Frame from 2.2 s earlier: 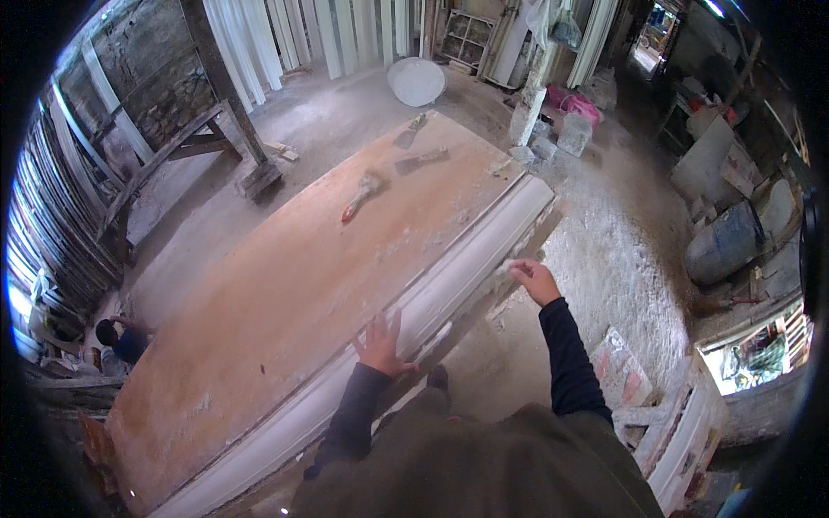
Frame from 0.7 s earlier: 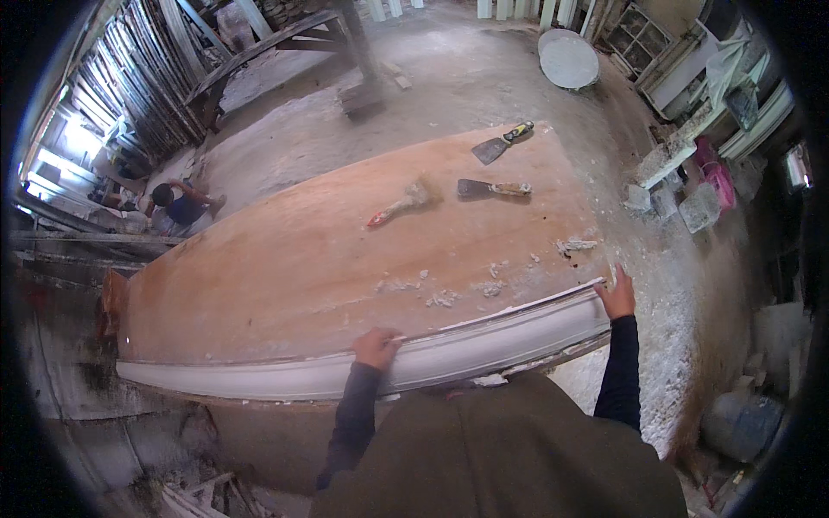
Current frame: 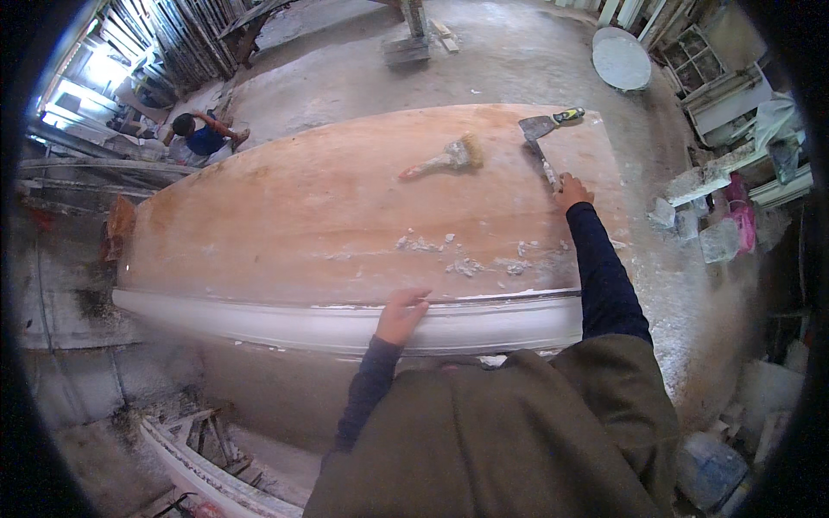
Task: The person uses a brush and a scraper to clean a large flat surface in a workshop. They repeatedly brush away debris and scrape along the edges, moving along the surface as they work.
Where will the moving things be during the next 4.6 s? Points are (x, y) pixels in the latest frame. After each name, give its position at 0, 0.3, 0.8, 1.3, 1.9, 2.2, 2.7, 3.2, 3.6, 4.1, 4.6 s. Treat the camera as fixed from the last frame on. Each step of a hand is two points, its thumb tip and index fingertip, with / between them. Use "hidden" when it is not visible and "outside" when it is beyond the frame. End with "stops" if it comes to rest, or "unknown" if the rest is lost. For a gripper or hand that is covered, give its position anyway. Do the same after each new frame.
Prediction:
metal scraper with plaster-stained wooden handle: (547, 168) (552, 216) (423, 261) (379, 312) (404, 285) (461, 283) (316, 272) (298, 261) (331, 283) (231, 301) (328, 307)
paintbrush with red-tipped handle: (447, 159) (447, 159) (447, 159) (448, 161) (530, 258) (599, 242) (513, 267) (398, 260) (474, 240) (487, 255) (519, 255)
left hand: (424, 305)/(424, 290) (462, 291)/(465, 274) (446, 283)/(445, 274) (366, 326)/(381, 316) (400, 294)/(394, 288) (453, 285)/(448, 279) (313, 267)/(307, 264) (286, 261)/(286, 263) (327, 281)/(325, 280) (222, 308)/(226, 309) (322, 305)/(326, 301)
right hand: (558, 194)/(563, 177) (584, 244)/(565, 236) (468, 281)/(464, 266) (444, 171)/(438, 161) (533, 257)/(536, 257) (601, 239)/(604, 241) (520, 267)/(524, 265) (414, 257)/(418, 254) (473, 238)/(478, 240) (487, 255)/(489, 255) (520, 253)/(525, 255)

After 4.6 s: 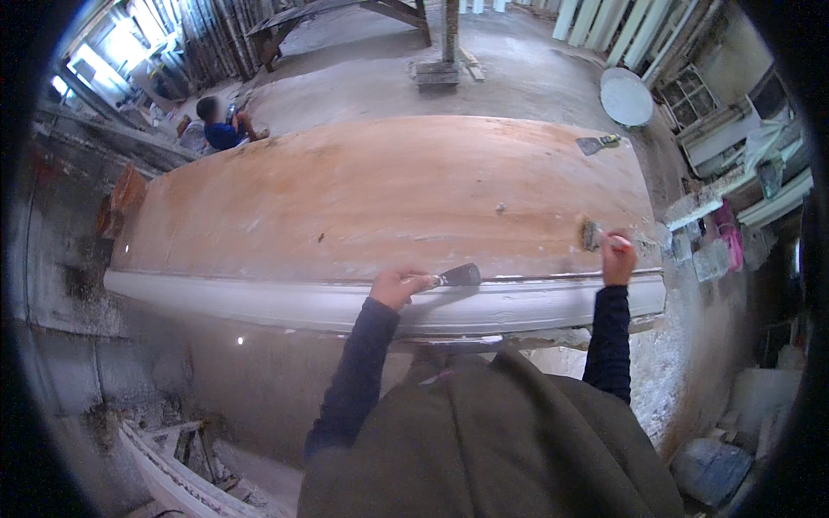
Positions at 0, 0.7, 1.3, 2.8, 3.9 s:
metal scraper with plaster-stained wooden handle: (437, 280) (458, 282) (492, 267) (560, 264) (590, 267)
paintbrush with red-tipped handle: (601, 237) (626, 323) (626, 310) (640, 314) (643, 314)
left hand: (426, 279)/(423, 277) (448, 274)/(445, 273) (489, 262)/(480, 262) (553, 259)/(554, 261) (585, 267)/(588, 264)
right hand: (605, 233)/(608, 235) (630, 331)/(632, 332) (628, 323)/(631, 324) (619, 333)/(624, 330) (622, 337)/(627, 335)

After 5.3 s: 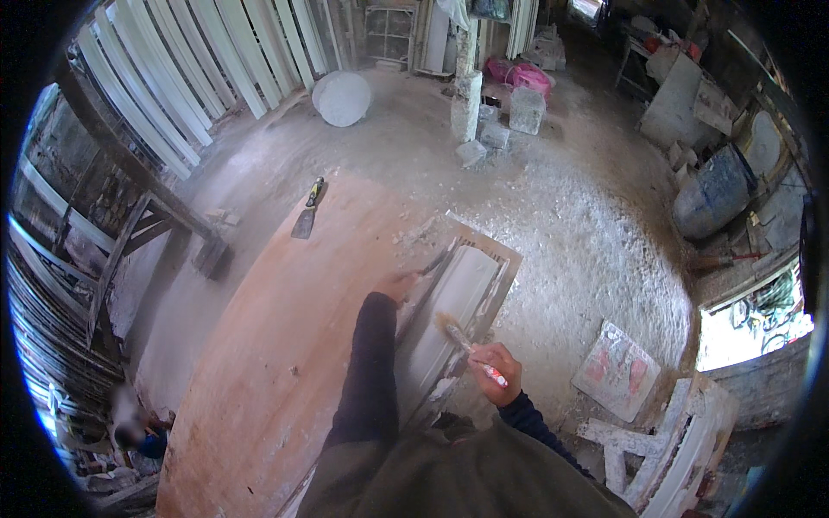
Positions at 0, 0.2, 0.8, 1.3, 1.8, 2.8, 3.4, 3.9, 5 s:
metal scraper with plaster-stained wooden handle: (426, 271) (421, 269) (381, 277) outside outside outside hidden hidden hidden
paintbrush with red-tipped handle: (465, 343) (464, 344) (463, 345) (360, 353) (270, 472) outside outside outside hidden
left hand: (413, 276)/(417, 277) (415, 274)/(417, 269) (371, 288)/(377, 281) outside outside outside unknown
right hand: (475, 362)/(476, 358) (472, 360)/(474, 355) (476, 355)/(477, 353) (368, 355)/(362, 344) (269, 467)/(267, 462) outside outside outside unknown

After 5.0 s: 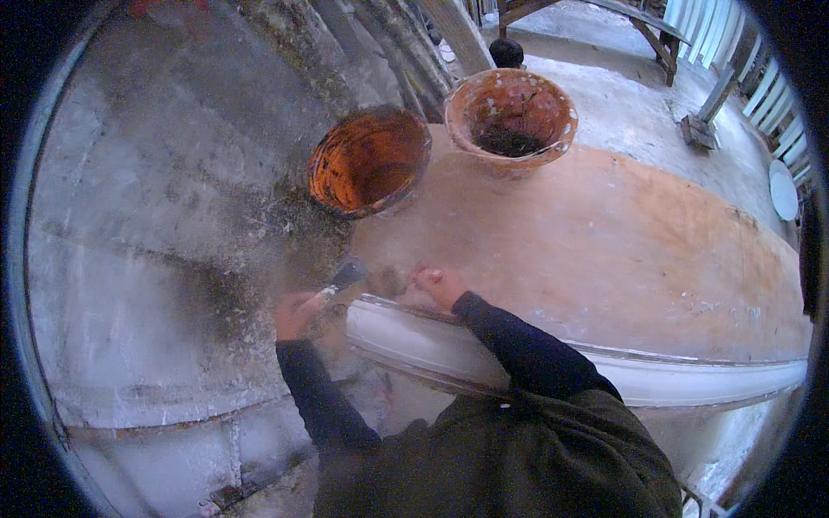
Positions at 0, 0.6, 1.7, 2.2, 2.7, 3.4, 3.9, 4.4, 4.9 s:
metal scraper with plaster-stained wooden handle: (330, 291) (315, 274) (373, 277) (377, 249) (402, 253) (430, 274) (483, 286) (493, 286) (522, 280)
paintbrush with red-tipped handle: (403, 280) (409, 273) (486, 220) (511, 204) (493, 242) (570, 264) (592, 330) (590, 334) (594, 337)
left hand: (316, 304)/(312, 296) (294, 278)/(290, 275) (358, 278)/(352, 270) (356, 257)/(347, 253) (387, 254)/(381, 245) (422, 283)/(427, 270) (477, 304)/(480, 286) (493, 298)/(495, 285) (524, 288)/(524, 277)
right hand: (425, 280)/(421, 276) (433, 275)/(431, 270) (488, 210)/(490, 213) (512, 215)/(514, 217) (514, 250)/(518, 246) (575, 277)/(580, 275) (594, 349)/(598, 348) (593, 358)/(598, 356) (597, 363)/(602, 359)

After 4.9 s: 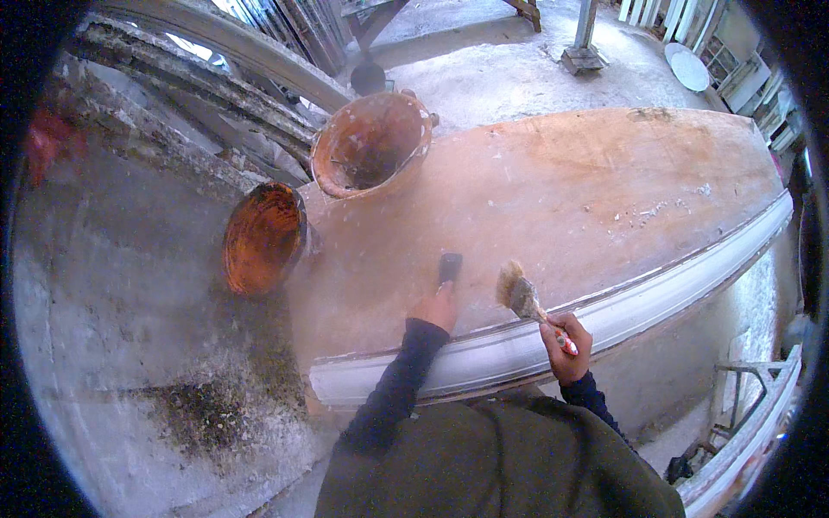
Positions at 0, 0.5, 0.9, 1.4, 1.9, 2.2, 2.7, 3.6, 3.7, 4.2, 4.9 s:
metal scraper with plaster-stained wooden handle: (446, 284) (444, 283) (438, 274) (360, 343) (342, 357) (349, 352) (405, 326) (499, 307) (502, 303) stops
paintbrush with red-tipped handle: (531, 306) (529, 307) (521, 309) (387, 289) (511, 272) (518, 292) (465, 289) (603, 215) (631, 213) (537, 193) (586, 210)
left hand: (450, 290)/(448, 280) (448, 294)/(443, 281) (443, 290)/(439, 274) (364, 358)/(353, 346) (340, 374)/(328, 367) (340, 367)/(332, 369) (393, 335)/(384, 335) (489, 309)/(475, 310) (492, 307)/(478, 307) (501, 304)/(489, 306) (492, 315)/(481, 312)
right hand: (547, 327)/(551, 321) (545, 326)/(547, 320) (538, 329)/(541, 323) (401, 288)/(404, 282) (524, 272)/(526, 271) (523, 286)/(528, 284) (481, 291)/(483, 283) (605, 209)/(604, 211) (630, 208)/(632, 211) (550, 190)/(549, 193) (593, 204)/(594, 207)

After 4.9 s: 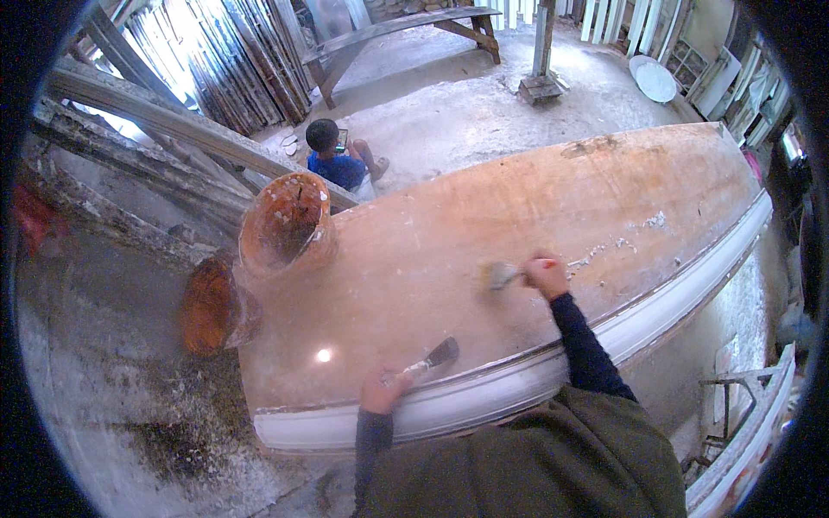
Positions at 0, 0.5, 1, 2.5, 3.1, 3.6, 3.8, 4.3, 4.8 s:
metal scraper with plaster-stained wooden handle: (424, 365) (424, 368) (436, 358) (475, 346) (555, 335) (563, 327) (566, 328) (605, 310) (617, 287)
paintbrush with red-tipped handle: (513, 272) (461, 204) (538, 300) (581, 275) (583, 270) (558, 274) (619, 242) (661, 256) (675, 267)
left hand: (409, 375)/(401, 371) (419, 381)/(403, 373) (433, 373)/(422, 359) (475, 360)/(463, 349) (547, 339)/(544, 330) (556, 332)/(550, 325) (565, 332)/(557, 324) (606, 316)/(599, 308) (619, 297)/(605, 286)
right hand: (520, 265)/(522, 268) (477, 201)/(478, 203) (561, 300)/(562, 301) (587, 270)/(587, 274) (596, 267)/(595, 266) (574, 271)/(572, 264) (626, 240)/(625, 241) (665, 247)/(663, 246) (686, 262)/(684, 261)

